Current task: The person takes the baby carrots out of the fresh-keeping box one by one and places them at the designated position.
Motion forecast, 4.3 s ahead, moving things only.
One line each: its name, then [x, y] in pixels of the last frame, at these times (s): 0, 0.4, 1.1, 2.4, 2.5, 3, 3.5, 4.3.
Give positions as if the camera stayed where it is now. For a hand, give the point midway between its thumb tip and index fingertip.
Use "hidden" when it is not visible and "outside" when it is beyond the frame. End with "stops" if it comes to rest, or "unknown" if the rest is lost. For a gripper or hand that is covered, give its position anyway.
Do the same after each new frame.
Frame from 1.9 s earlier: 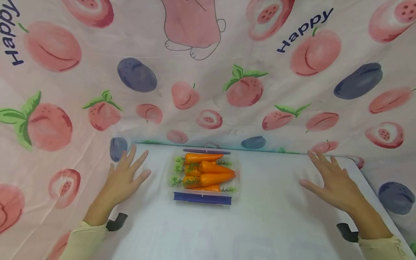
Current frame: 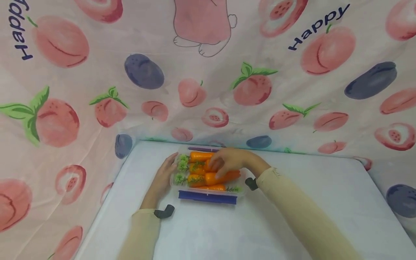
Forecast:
orange toy carrot with green leaves: [220, 178] [221, 181] [218, 184] [226, 164] [228, 162] [242, 159] [253, 159] [260, 167]
right hand: [212, 174] [209, 180] [206, 182] [219, 150] [222, 147] [240, 143] [254, 142] [263, 151]

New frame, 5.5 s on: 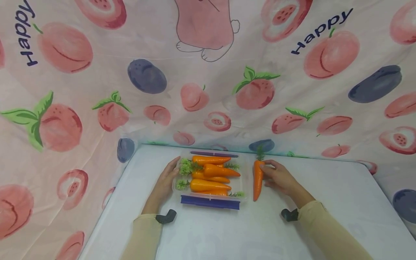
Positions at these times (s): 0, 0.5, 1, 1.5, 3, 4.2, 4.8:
right hand: [260, 164] [260, 166] [260, 166] [263, 166] [261, 162] [222, 160] [210, 168]

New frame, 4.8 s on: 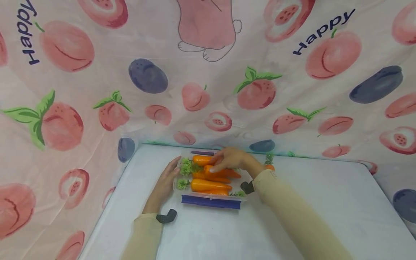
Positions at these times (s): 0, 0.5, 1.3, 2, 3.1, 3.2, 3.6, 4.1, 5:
orange toy carrot with green leaves: [221, 173] [223, 180] [222, 179] [224, 175] [240, 167] [242, 165] [254, 164] [270, 166] [285, 176]
right hand: [211, 167] [209, 174] [210, 170] [213, 162] [236, 148] [239, 147] [255, 145] [273, 148] [287, 159]

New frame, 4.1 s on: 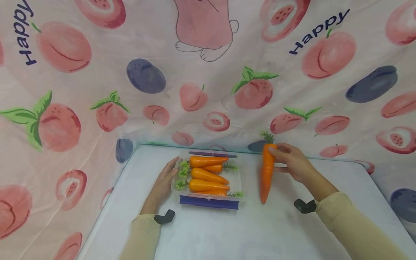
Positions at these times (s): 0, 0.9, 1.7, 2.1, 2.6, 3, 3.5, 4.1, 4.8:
orange toy carrot with green leaves: [268, 165] [283, 174] [278, 183] [274, 182] [273, 182] [271, 185] [269, 187] [271, 184] [270, 182]
right hand: [270, 148] [285, 158] [280, 167] [278, 167] [277, 167] [276, 169] [275, 170] [280, 166] [275, 162]

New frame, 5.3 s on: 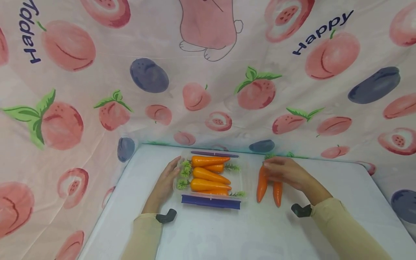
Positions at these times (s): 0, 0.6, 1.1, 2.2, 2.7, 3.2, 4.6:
orange toy carrot with green leaves: [214, 193] [214, 193] [214, 193] [214, 193] [215, 192] [215, 192] [219, 179]
right hand: [264, 164] [240, 162] [220, 172] [213, 187] [213, 188] [212, 188] [229, 171]

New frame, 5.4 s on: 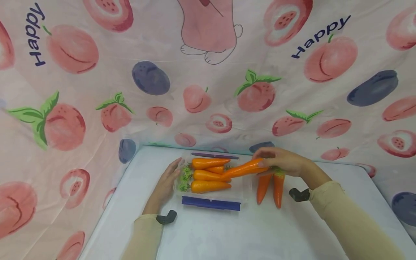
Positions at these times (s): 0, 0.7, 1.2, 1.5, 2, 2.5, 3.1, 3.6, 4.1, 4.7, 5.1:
orange toy carrot with green leaves: [246, 169] [262, 173] [276, 175] [282, 177] [294, 182] [298, 185] [292, 188] [288, 189] stops
right hand: [256, 163] [273, 167] [286, 166] [292, 168] [301, 167] [303, 166] [295, 171] [290, 172] stops

